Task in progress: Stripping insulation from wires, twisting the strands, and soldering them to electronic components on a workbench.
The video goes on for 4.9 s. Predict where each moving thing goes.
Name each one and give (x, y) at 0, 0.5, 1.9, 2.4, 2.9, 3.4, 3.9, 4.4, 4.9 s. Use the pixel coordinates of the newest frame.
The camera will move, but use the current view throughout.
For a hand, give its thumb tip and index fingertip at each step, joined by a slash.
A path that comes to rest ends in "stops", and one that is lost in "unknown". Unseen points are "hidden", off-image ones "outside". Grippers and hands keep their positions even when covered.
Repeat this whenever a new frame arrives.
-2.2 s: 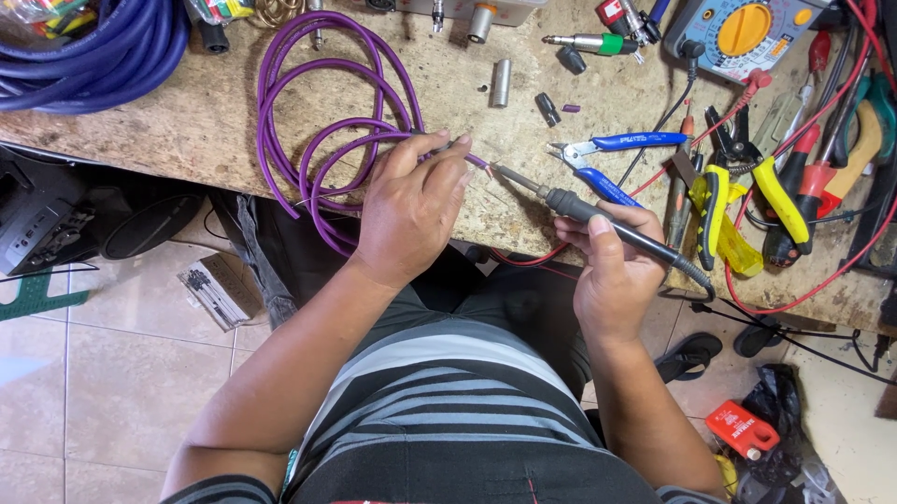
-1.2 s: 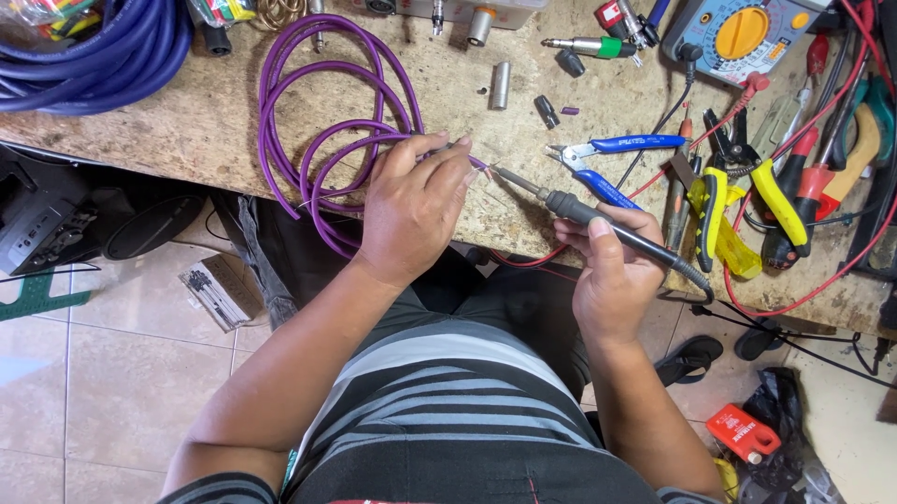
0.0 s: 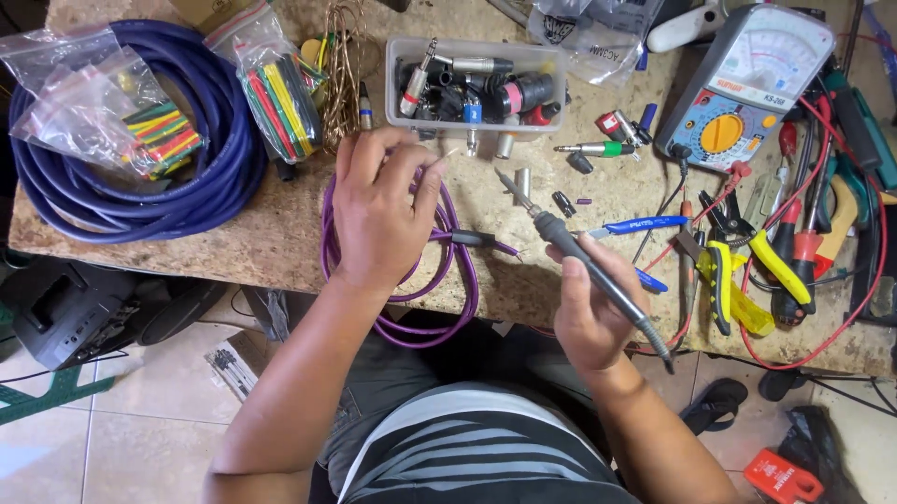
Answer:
soldering iron: (568, 246) (542, 245) (511, 238) (519, 239) (517, 236) (517, 232) (517, 233) (509, 236) (503, 239)
right hand: (572, 258)/(581, 239) (545, 256)/(560, 238) (500, 249)/(520, 232) (512, 250)/(532, 232) (509, 245)/(527, 228) (510, 245)/(527, 228) (508, 247)/(526, 229) (498, 250)/(516, 234) (494, 259)/(514, 245)

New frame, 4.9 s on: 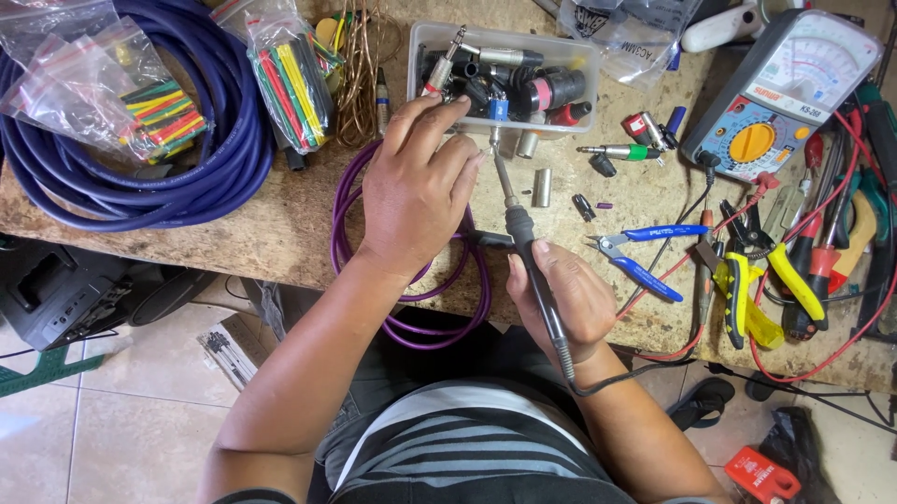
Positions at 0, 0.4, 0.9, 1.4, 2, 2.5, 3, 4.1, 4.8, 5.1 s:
soldering iron: (526, 245) (528, 246) (527, 244) (574, 249) (543, 246) (553, 235) (562, 228) (565, 224) (859, 338) outside
thin solder wire: (485, 153) (487, 153) (487, 151) (481, 150) (480, 148) (484, 149) (488, 150) (488, 147) (399, 152) (391, 156)
left hand: (476, 147)/(466, 154) (477, 149)/(465, 157) (477, 146)/(467, 155) (465, 150)/(460, 143) (468, 148)/(461, 152) (478, 148)/(467, 152) (476, 145)/(468, 152) (479, 143)/(470, 143) (481, 207)/(479, 199) (530, 257)/(543, 242)
right hand: (515, 265)/(537, 251) (516, 264)/(537, 250) (516, 263)/(537, 250) (575, 269)/(590, 252) (532, 253)/(541, 245) (544, 242)/(550, 233) (551, 240)/(557, 226) (555, 235)/(557, 219) (863, 350)/(886, 337) outside

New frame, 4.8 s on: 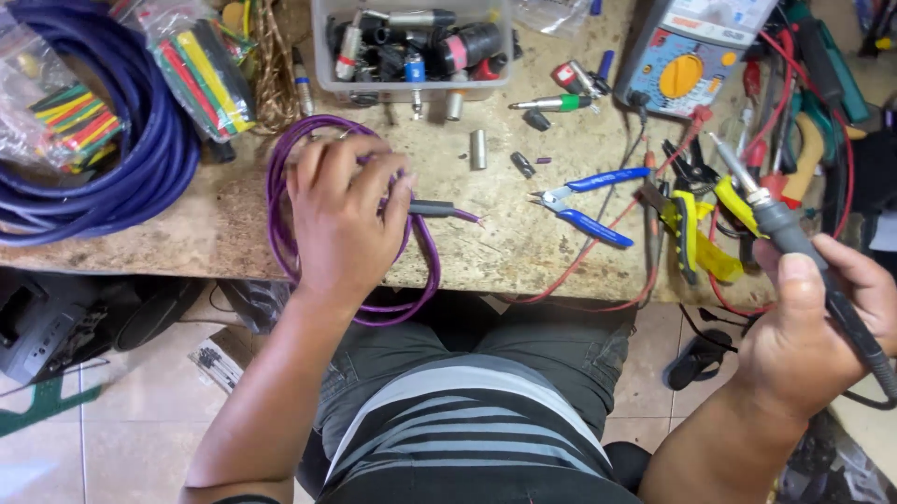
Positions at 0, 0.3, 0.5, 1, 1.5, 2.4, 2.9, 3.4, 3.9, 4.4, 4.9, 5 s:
soldering iron: (795, 249) outside outside outside hidden hidden hidden hidden hidden hidden hidden hidden
blue-handled flush cutters: (584, 202) (584, 202) (584, 202) (584, 202) (584, 202) (517, 274) (530, 273) (532, 280) (536, 282) (539, 286) stops
left hand: (406, 171)/(402, 162) (469, 217)/(480, 201) (480, 218)/(490, 203) (478, 220)/(483, 202) (474, 216)/(487, 208) (475, 220)/(488, 206) (485, 225)/(501, 212) (491, 229)/(506, 221) (494, 232)/(507, 229) stops
right hand: (798, 260)/(821, 244) outside outside outside (626, 239)/(649, 217) (530, 293)/(520, 306) (536, 285)/(524, 300) (535, 285)/(522, 303) (538, 288)/(523, 305) stops

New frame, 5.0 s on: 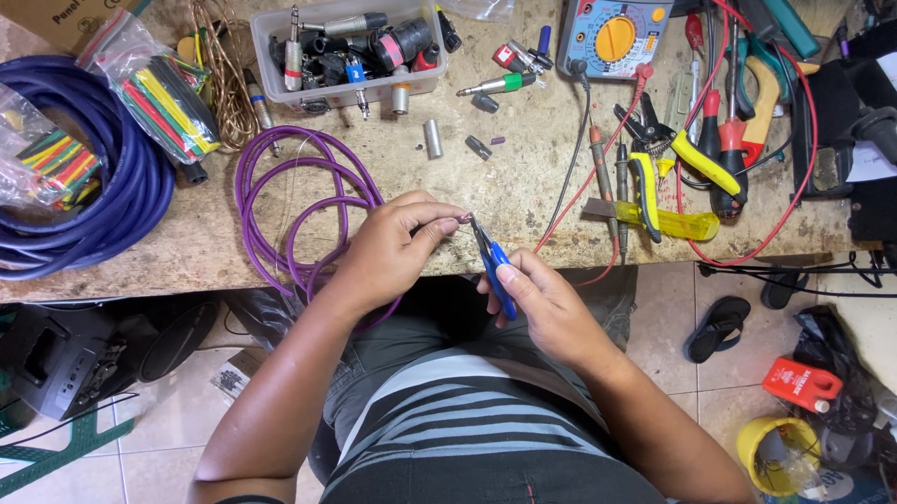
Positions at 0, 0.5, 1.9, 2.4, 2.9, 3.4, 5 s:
blue-handled flush cutters: (495, 260) (502, 310) (509, 149) stops
small purple sleeve piece: (498, 140) (498, 140) hidden (403, 170) (404, 178) (375, 140) (368, 130)
left hand: (455, 220)/(469, 216) (457, 256)/(460, 262) (375, 185)/(374, 170) (377, 182)/(379, 168) (381, 187)/(385, 168) (367, 152)/(372, 142) (354, 141)/(359, 130)
right hand: (503, 268)/(496, 289) (516, 297)/(502, 330) (416, 152)/(413, 146) (402, 167)/(399, 160) (400, 179)/(398, 165) (808, 137)/(781, 162) unknown

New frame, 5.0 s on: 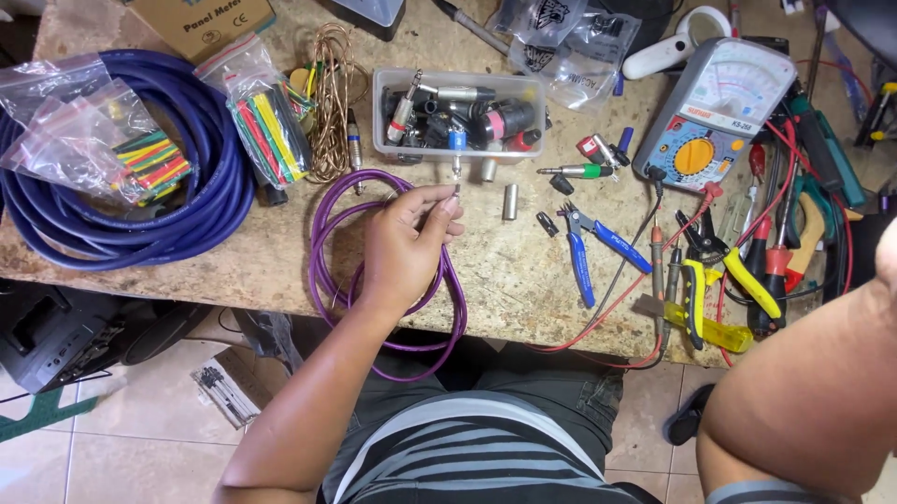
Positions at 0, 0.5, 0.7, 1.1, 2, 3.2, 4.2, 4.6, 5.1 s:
soldering iron: hidden hidden hidden hidden hidden (869, 299) (577, 196) (568, 199) (567, 198)
black desk lamp: (869, 21) (789, 46) (763, 53) (778, 72) (778, 72) (778, 72) hidden hidden hidden

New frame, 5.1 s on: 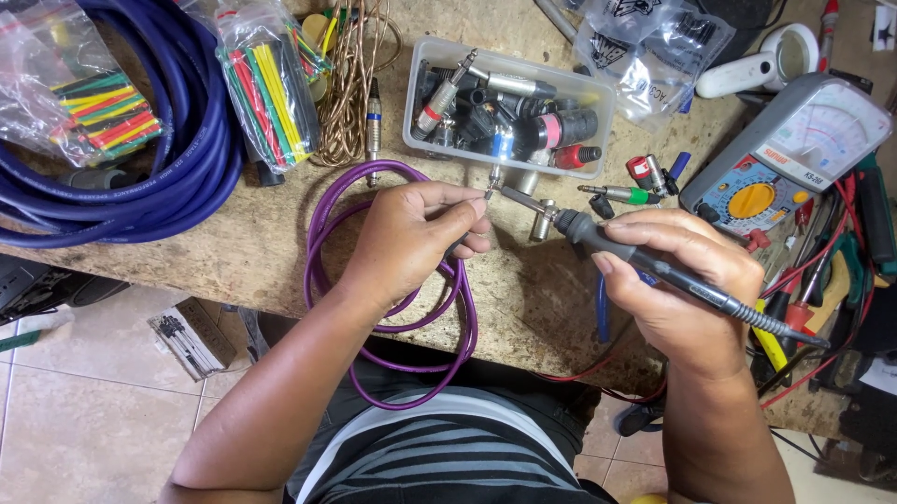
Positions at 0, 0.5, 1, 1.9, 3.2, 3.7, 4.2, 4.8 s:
soldering iron: (610, 242) (609, 241) (610, 240) (609, 240) (627, 256) (640, 265) (586, 176) (556, 149)
right hand: (598, 249)/(614, 235) (601, 246)/(615, 231) (598, 248)/(616, 231) (600, 249)/(616, 232) (618, 265)/(636, 243) (630, 279)/(655, 253) (526, 218)/(544, 204) (500, 198)/(517, 174)

